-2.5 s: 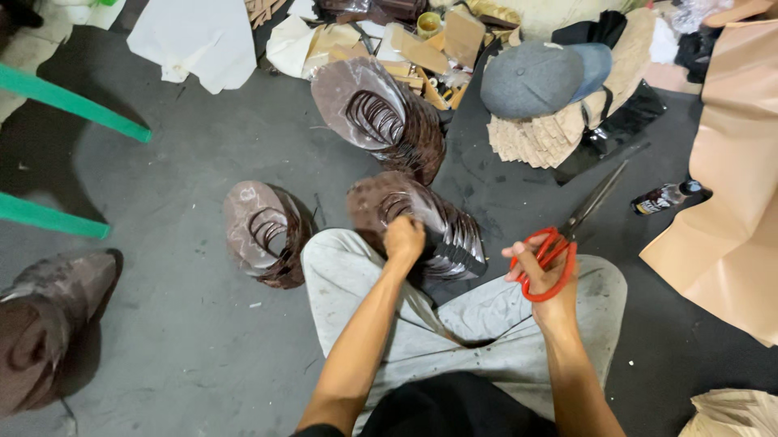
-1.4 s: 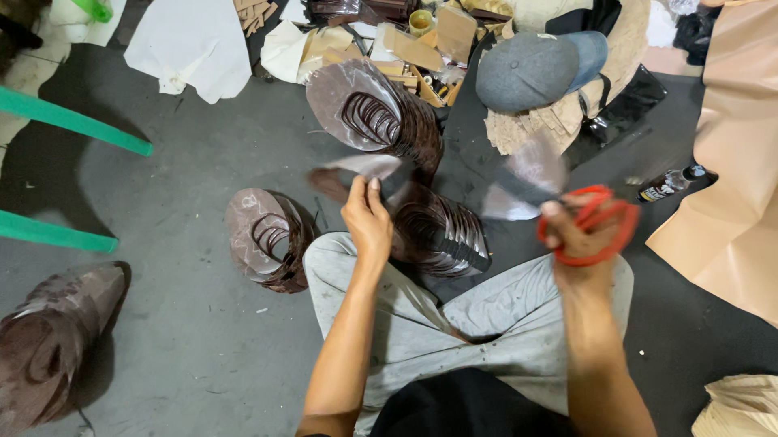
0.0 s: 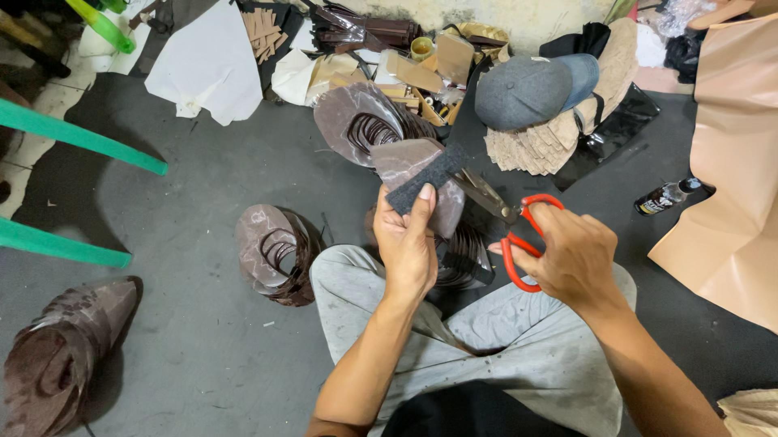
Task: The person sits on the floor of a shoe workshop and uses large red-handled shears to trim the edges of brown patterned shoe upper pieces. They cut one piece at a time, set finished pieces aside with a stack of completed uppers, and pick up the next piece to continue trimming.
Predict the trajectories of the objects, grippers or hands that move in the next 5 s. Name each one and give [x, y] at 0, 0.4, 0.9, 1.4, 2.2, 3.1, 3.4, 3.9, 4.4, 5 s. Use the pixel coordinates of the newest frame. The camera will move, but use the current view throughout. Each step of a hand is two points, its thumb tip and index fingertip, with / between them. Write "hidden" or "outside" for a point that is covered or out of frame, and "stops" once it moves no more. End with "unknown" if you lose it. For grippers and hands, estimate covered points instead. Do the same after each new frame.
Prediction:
red-handled shears: [511, 216] [505, 210] [529, 209] [540, 219] [528, 220] [539, 218] [566, 158] [535, 163] [523, 180] [547, 207]
brown patterned shoe upper: [422, 182] [424, 190] [429, 189] [441, 209] [451, 216] [457, 215] [481, 213] [471, 236] [472, 232] [432, 230]
left hand: [426, 190]/[415, 170] [432, 195]/[419, 177] [431, 194]/[417, 172] [445, 213]/[446, 189] [457, 218]/[460, 198] [464, 216]/[466, 201] [467, 227]/[470, 229] [478, 228]/[467, 220] [472, 235]/[467, 191] [420, 199]/[420, 179]
right hand: [499, 247]/[530, 210] [493, 244]/[529, 214] [513, 237]/[537, 214] [542, 262]/[570, 207] [534, 262]/[562, 214] [520, 248]/[544, 216] [523, 217]/[530, 192] [508, 203]/[528, 179] [488, 222]/[509, 194] [533, 242]/[565, 193]

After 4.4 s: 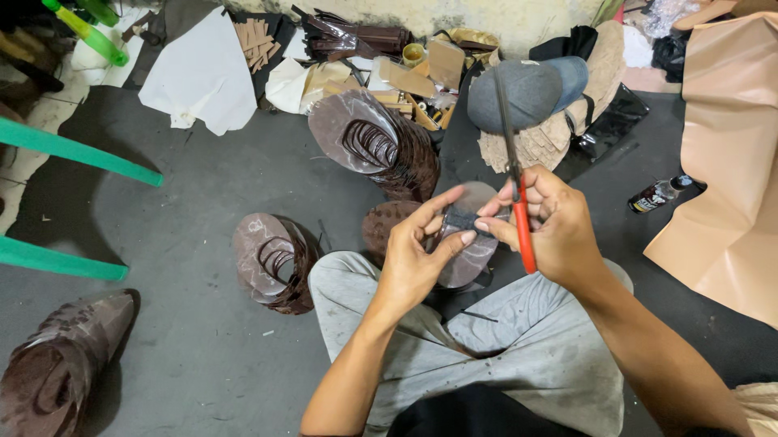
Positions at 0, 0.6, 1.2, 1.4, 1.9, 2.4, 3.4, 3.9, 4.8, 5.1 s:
red-handled shears: [517, 182] [541, 208] [541, 214] [538, 214] [535, 213] [532, 214] [524, 211] [563, 155] [594, 166] [639, 177]
brown patterned shoe upper: [468, 234] [428, 234] [430, 232] [435, 223] [437, 223] [441, 226] [458, 231] [475, 207] [488, 199] [505, 206]
left hand: [468, 237]/[462, 194] [416, 204]/[416, 183] [423, 200]/[422, 166] [431, 205]/[418, 157] [433, 203]/[407, 145] [437, 204]/[396, 140] [456, 212]/[396, 139] [454, 202]/[428, 154] [390, 208]/[403, 186] [413, 214]/[433, 209]
right hand: [484, 224]/[504, 196] [529, 243]/[558, 193] [546, 254]/[573, 205] [544, 255]/[569, 208] [547, 255]/[570, 209] [540, 258]/[567, 212] [538, 253]/[562, 210] [517, 211]/[526, 192] [538, 194]/[561, 184] [561, 193]/[593, 187]

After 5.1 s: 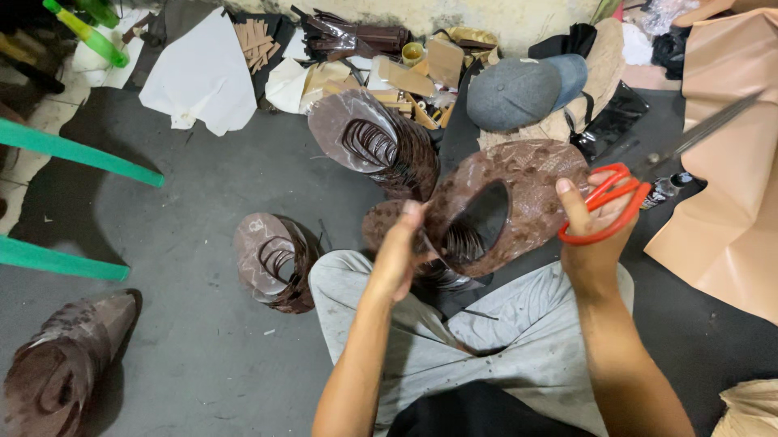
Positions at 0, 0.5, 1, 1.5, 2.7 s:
red-handled shears: [638, 174] [502, 238] [609, 195] [628, 191] [582, 201]
brown patterned shoe upper: [504, 204] [428, 249] [468, 220] [475, 207] [271, 253]
left hand: [413, 213]/[433, 208] [423, 214]/[419, 218] [370, 189]/[391, 201] [377, 201]/[385, 190] [312, 259]/[304, 267]
right hand: [560, 191]/[592, 184] [450, 266]/[472, 252] [545, 205]/[571, 199] [571, 193]/[585, 193] [534, 224]/[549, 213]

